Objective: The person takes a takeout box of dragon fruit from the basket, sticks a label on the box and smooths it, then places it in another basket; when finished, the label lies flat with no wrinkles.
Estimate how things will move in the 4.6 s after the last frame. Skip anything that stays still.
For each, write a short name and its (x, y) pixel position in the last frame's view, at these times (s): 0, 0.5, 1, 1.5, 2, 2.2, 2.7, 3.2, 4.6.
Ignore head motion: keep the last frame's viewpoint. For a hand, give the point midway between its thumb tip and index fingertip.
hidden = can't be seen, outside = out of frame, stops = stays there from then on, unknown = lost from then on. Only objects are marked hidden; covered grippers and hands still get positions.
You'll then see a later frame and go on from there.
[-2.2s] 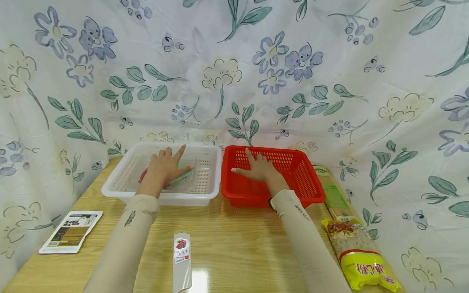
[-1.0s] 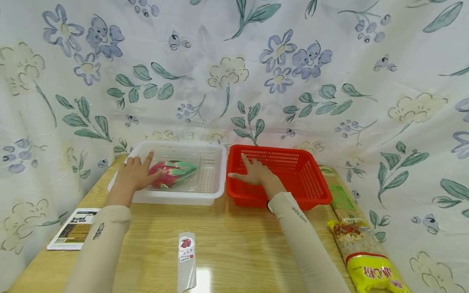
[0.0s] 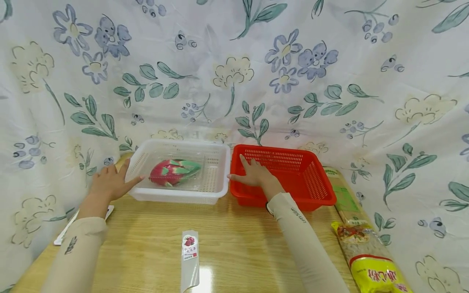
left hand: (131, 168) (125, 176) stops
right hand: (231, 166) (227, 165) (219, 165) (207, 169) (200, 170) (198, 170) (194, 171) (192, 176) unknown

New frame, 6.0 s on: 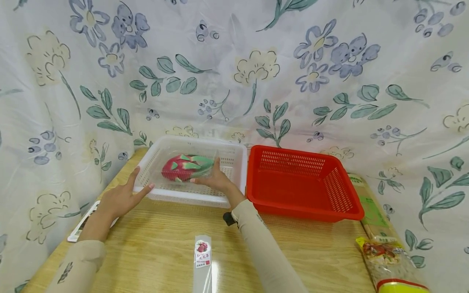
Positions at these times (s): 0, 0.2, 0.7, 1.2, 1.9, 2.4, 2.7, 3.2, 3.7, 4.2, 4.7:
clear plastic box of dragon fruit: (187, 166) (187, 165) (188, 165) (190, 164) (191, 160) (191, 160) (192, 160) (192, 161) (195, 160) (199, 159) (202, 158)
left hand: (139, 176) (140, 176) (139, 176) (139, 176) (139, 178) (139, 178) (139, 177) (145, 175) (153, 161) (161, 163) (167, 158)
right hand: (201, 167) (201, 166) (203, 165) (205, 162) (207, 160) (207, 161) (207, 161) (210, 161) (212, 159) (218, 158) (222, 157)

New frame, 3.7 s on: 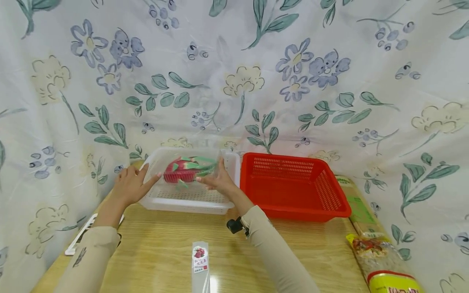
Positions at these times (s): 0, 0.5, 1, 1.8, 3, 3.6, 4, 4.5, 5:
clear plastic box of dragon fruit: (189, 167) (193, 166) (196, 165) (194, 164) (193, 165) (194, 166) (195, 166) (196, 169) (198, 170)
left hand: (149, 170) (157, 172) (163, 167) (162, 167) (161, 168) (162, 170) (163, 170) (166, 172) (168, 173)
right hand: (206, 166) (211, 165) (215, 164) (214, 163) (215, 165) (216, 166) (218, 167) stops

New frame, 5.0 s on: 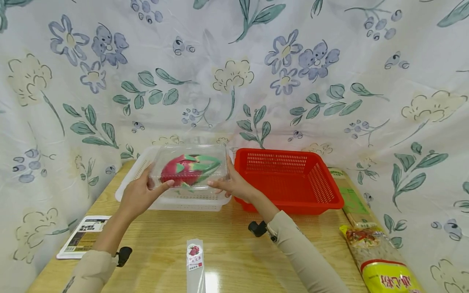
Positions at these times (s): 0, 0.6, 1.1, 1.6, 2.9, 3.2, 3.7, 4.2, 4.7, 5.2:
clear plastic box of dragon fruit: (189, 168) (189, 169) (191, 169) (193, 171) (195, 175) (196, 176) (198, 177) (200, 178) (202, 180) (203, 181)
left hand: (158, 173) (156, 173) (158, 174) (160, 176) (161, 180) (163, 181) (164, 183) (167, 183) (170, 185) (170, 186)
right hand: (212, 165) (213, 166) (215, 168) (216, 170) (221, 174) (221, 173) (224, 174) (227, 177) (229, 178) (230, 179)

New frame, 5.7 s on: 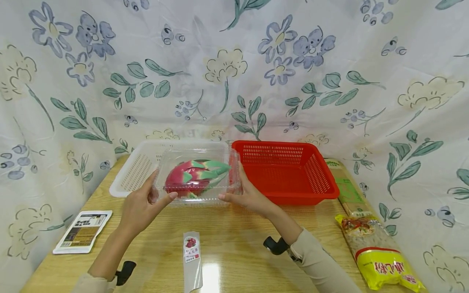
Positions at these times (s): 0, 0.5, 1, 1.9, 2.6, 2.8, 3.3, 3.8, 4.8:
clear plastic box of dragon fruit: (196, 177) (198, 178) (197, 182) (197, 185) (197, 189) (197, 190) (196, 191) (197, 194) (198, 199)
left hand: (162, 183) (163, 185) (162, 188) (162, 193) (161, 196) (160, 197) (160, 199) (160, 201) (160, 208)
right hand: (224, 175) (226, 176) (225, 179) (227, 184) (226, 187) (225, 189) (226, 191) (227, 192) (229, 199)

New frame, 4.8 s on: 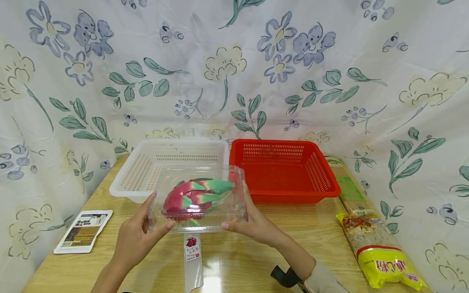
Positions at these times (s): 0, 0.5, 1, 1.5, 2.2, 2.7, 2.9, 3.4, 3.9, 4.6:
clear plastic box of dragon fruit: (198, 199) (199, 202) (201, 205) (203, 207) (206, 212) (208, 216) (208, 218) (212, 222) (217, 224) (222, 225)
left hand: (160, 208) (161, 211) (162, 215) (163, 218) (165, 222) (167, 226) (168, 227) (173, 231) (178, 232) (186, 232)
right hand: (228, 198) (231, 201) (233, 204) (233, 208) (236, 213) (238, 219) (239, 220) (242, 224) (247, 226) (252, 228)

